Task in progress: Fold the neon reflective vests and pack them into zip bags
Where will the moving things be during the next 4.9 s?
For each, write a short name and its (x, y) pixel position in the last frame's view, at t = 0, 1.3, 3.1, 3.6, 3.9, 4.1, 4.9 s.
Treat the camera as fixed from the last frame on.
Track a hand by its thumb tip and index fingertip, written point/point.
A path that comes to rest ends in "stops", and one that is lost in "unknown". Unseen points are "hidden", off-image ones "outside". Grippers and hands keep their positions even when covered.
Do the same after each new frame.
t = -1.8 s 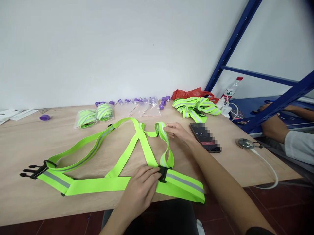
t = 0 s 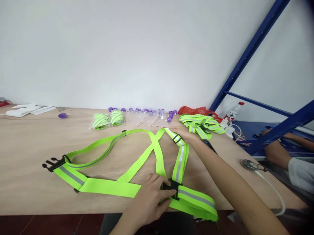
neon reflective strap vest with black buckle: (139, 164) (137, 163) (134, 165) (135, 165) (135, 165) (135, 168) (156, 165)
left hand: (170, 200)/(178, 194) (170, 198)/(177, 190) (63, 156)/(68, 153) (52, 153)/(65, 149) (66, 151)/(74, 149) (100, 165)/(99, 155) (147, 186)/(141, 170)
right hand: (167, 129)/(169, 133) (172, 134)/(170, 131) (174, 190)/(169, 178) (177, 192)/(171, 179) (177, 192)/(171, 179) (179, 190)/(172, 177) (180, 187)/(176, 176)

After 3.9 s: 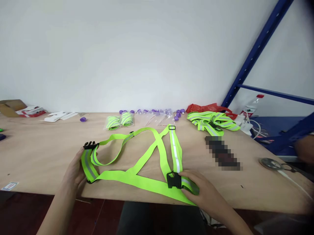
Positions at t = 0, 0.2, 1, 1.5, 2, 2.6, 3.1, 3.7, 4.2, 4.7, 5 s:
neon reflective strap vest with black buckle: (143, 161) (143, 162) (161, 160) (162, 159) (162, 156) (163, 157) (163, 157) (163, 159) stops
left hand: (87, 147)/(93, 145) (112, 157)/(112, 149) (153, 178)/(148, 164) (155, 179)/(151, 167) (158, 181)/(156, 171) (160, 182)/(158, 171) (159, 180)/(157, 171) (161, 185)/(160, 166) (129, 189)/(135, 180) (125, 184)/(132, 169) (122, 182)/(129, 167)
right hand: (184, 187)/(177, 175) (185, 185)/(178, 172) (185, 181)/(182, 171) (186, 183)/(182, 174) (184, 181)/(181, 174) (183, 184)/(179, 177) (184, 181)/(181, 175) (187, 184)/(184, 171) (211, 204)/(204, 186) (211, 200)/(202, 183) (212, 206)/(204, 188)

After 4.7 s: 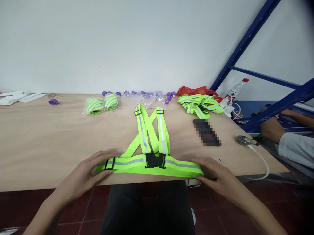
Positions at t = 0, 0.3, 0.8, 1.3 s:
left hand: (112, 171)/(120, 155) (110, 170)/(117, 154) (106, 166)/(114, 152) (111, 167)/(116, 154)
right hand: (196, 174)/(189, 161) (196, 179)/(190, 165) (197, 177)/(191, 163) (210, 154)/(199, 142)

